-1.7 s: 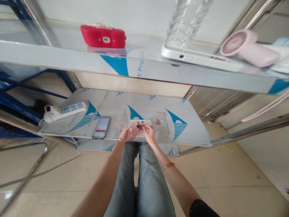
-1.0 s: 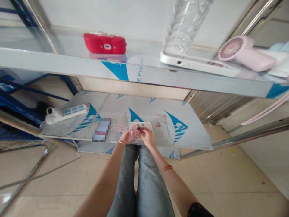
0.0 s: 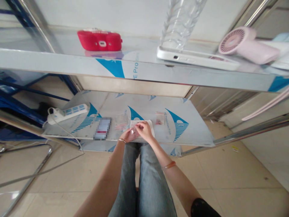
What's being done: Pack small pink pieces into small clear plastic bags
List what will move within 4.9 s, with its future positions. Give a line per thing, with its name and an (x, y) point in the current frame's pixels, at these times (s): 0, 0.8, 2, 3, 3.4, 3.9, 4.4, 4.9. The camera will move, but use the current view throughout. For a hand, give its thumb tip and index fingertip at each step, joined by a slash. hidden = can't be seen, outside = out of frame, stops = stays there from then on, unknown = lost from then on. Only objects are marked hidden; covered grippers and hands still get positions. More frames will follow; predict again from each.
small clear plastic zip bag: (134, 131) (135, 131) (134, 130) (134, 131) (134, 131) (134, 131) (139, 130) (144, 137)
left hand: (133, 128)/(137, 127) (132, 126)/(138, 126) (132, 126)/(137, 126) (131, 125)/(137, 126) (131, 125)/(137, 126) (132, 124)/(137, 129) (136, 131)/(139, 129) (142, 134)/(140, 133)
right hand: (136, 125)/(136, 126) (144, 130)/(143, 130) (142, 125)/(142, 126) (144, 122)/(143, 122) (142, 119)/(142, 120) (135, 125)/(135, 128) (143, 130)/(144, 131) (148, 131)/(149, 131)

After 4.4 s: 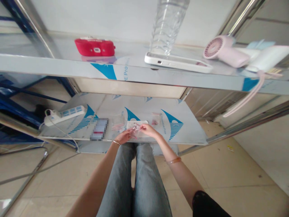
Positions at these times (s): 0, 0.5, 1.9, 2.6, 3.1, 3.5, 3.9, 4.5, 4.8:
small clear plastic zip bag: (135, 130) (140, 137) (142, 137) (141, 137) (140, 137) (140, 138) (140, 140) (143, 141) (146, 141)
left hand: (132, 131)/(135, 129) (137, 133)/(135, 132) (138, 131)/(136, 132) (139, 132)/(138, 133) (139, 132)/(138, 132) (139, 132)/(139, 133) (140, 135)/(140, 136) (144, 135)/(141, 135) (148, 136)/(143, 136)
right hand: (139, 130)/(140, 131) (143, 130)/(144, 131) (144, 130)/(144, 130) (141, 132)/(141, 131) (141, 132)/(140, 132) (141, 133)/(139, 133) (141, 135)/(139, 136) (146, 137)/(145, 139) (150, 137)/(148, 138)

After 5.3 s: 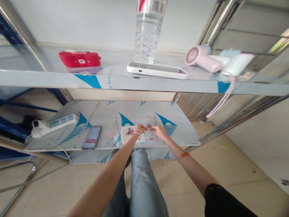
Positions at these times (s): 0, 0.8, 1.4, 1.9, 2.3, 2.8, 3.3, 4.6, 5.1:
small clear plastic zip bag: (149, 134) (150, 123) stops
small clear plastic zip bag: hidden hidden (112, 130) (112, 132) (123, 140) (127, 138) (128, 143) (126, 138) (128, 142)
right hand: (151, 129)/(150, 130) (153, 122)/(153, 117) (138, 143)/(135, 138) (131, 145)/(130, 140) (124, 140)/(122, 138) (129, 137)/(126, 136) (127, 137)/(129, 140) (129, 141)/(127, 140) (130, 147)/(129, 139)

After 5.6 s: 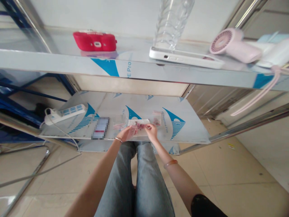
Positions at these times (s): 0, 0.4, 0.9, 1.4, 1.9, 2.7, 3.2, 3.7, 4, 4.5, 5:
left hand: (133, 126)/(137, 128) (126, 123)/(135, 125) (129, 124)/(136, 126) (128, 124)/(136, 126) stops
right hand: (144, 126)/(144, 126) (141, 130)/(141, 130) (136, 120)/(137, 121) (141, 130)/(141, 130) (139, 124)/(138, 125) (138, 130)/(139, 129) (140, 129)/(139, 129) (140, 121)/(140, 123) (131, 119)/(132, 121) (144, 128)/(146, 128) (145, 128)/(146, 127)

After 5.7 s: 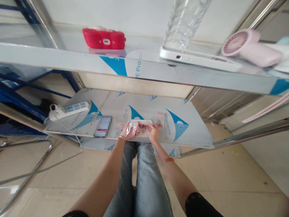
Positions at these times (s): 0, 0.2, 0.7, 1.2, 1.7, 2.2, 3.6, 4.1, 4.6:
small clear plastic zip bag: (132, 129) (132, 129) (132, 129) (132, 129) (131, 129) (131, 129) (132, 130) (133, 132) (141, 144)
left hand: (129, 123)/(136, 126) (129, 124)/(137, 126) (129, 123)/(137, 126) (129, 123)/(137, 126) (129, 123)/(137, 126) (129, 123)/(138, 126) (129, 124)/(137, 127) (133, 123)/(139, 130) (142, 131)/(150, 141)
right hand: (147, 127)/(147, 127) (148, 129)/(148, 128) (147, 128)/(147, 127) (136, 122)/(136, 123) (142, 130)/(142, 130) (143, 132)/(143, 133) (139, 131)/(139, 132) (136, 125)/(137, 128) (148, 141)/(146, 142)

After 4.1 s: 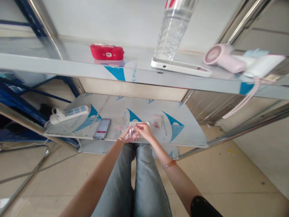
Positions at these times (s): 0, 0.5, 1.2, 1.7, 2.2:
small clear plastic zip bag: (131, 133) (139, 142) (141, 144) stops
left hand: (131, 125)/(137, 131) (140, 130)/(147, 139) (139, 136)/(137, 135) (139, 136)/(138, 137) (143, 139)/(142, 139)
right hand: (134, 126)/(135, 129) (144, 138)/(143, 139) (150, 138)/(149, 134) (150, 136)/(149, 137) (150, 137)/(148, 136)

